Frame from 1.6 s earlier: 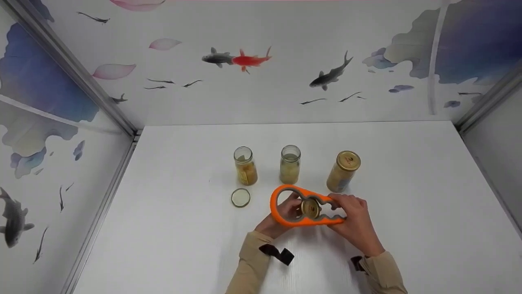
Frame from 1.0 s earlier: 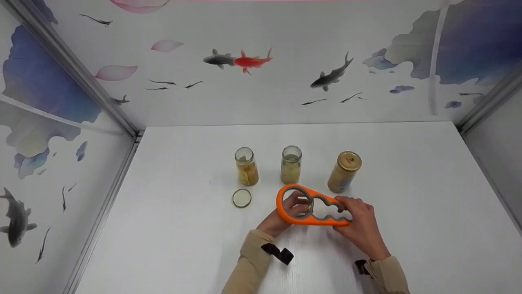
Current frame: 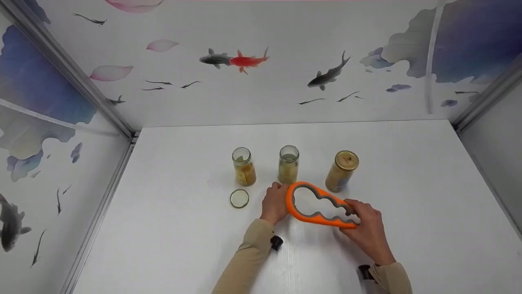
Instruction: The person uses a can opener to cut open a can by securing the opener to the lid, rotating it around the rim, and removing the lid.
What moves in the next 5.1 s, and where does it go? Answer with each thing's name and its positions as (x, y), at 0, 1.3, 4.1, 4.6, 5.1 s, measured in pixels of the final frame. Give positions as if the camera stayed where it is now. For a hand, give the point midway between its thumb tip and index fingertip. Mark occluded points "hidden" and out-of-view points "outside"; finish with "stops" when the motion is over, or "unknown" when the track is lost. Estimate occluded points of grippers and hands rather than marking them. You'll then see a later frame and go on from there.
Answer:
orange jar opener: (322, 207) (331, 213) (356, 174) (356, 175) (352, 174)
gold metal lid: (346, 160) (346, 160) hidden hidden (333, 169)
glass jar of fruit: (341, 173) (341, 173) hidden hidden (328, 180)
right hand: (344, 213) (356, 220) (387, 181) (385, 182) (382, 182)

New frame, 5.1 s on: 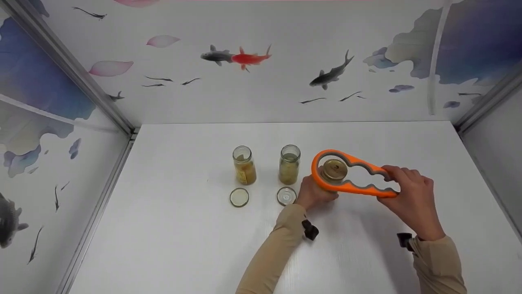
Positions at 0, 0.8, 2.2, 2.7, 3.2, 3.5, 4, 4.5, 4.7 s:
orange jar opener: (353, 175) (333, 184) (317, 192) (317, 197) (318, 196) (322, 184) (339, 162) (348, 157) (350, 157)
gold metal lid: (334, 169) (324, 186) (319, 191) (320, 195) (320, 192) (326, 182) (341, 162) (352, 159) (353, 159)
glass jar of fruit: (329, 180) (320, 197) hidden hidden (316, 204) (319, 204) (319, 201) (323, 189) (328, 186)
left hand: (335, 186) (325, 199) unknown
right hand: (383, 183) (362, 190) (348, 193) (345, 192) (342, 187) (348, 181) (367, 176) (376, 175) (378, 176)

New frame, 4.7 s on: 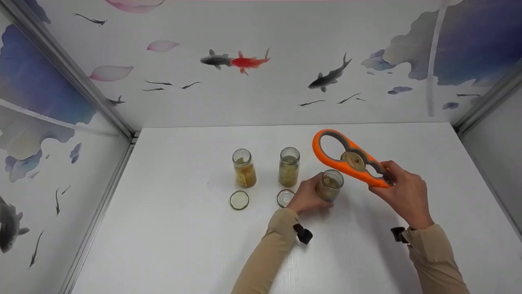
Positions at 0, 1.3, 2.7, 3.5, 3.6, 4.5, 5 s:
orange jar opener: (350, 159) (361, 161) (354, 171) (337, 188) (335, 191) (327, 198) (325, 198)
gold metal lid: (352, 161) (363, 163) (355, 172) (340, 190) (337, 193) (329, 200) (328, 199)
glass jar of fruit: (328, 188) (338, 174) (334, 170) (337, 167) stops
left hand: (334, 190) (342, 178) (333, 181) (332, 204) unknown
right hand: (377, 178) (383, 183) (376, 192) (363, 202) (361, 204) (353, 208) (349, 207)

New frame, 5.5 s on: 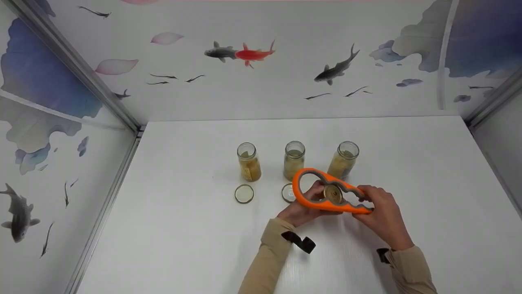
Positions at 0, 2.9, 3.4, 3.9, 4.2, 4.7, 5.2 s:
orange jar opener: (331, 193) (343, 192) (346, 193) (346, 195) (342, 200) (327, 215) (313, 224)
left hand: (339, 187) (357, 197) unknown
right hand: (357, 201) (372, 201) (373, 202) (374, 204) (370, 210) (357, 221) (342, 227)

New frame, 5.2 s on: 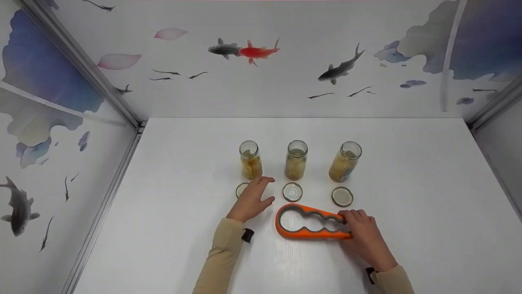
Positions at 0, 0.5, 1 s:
orange jar opener: (313, 223) (301, 222) (296, 223)
right hand: (342, 227) (329, 226) (323, 226)

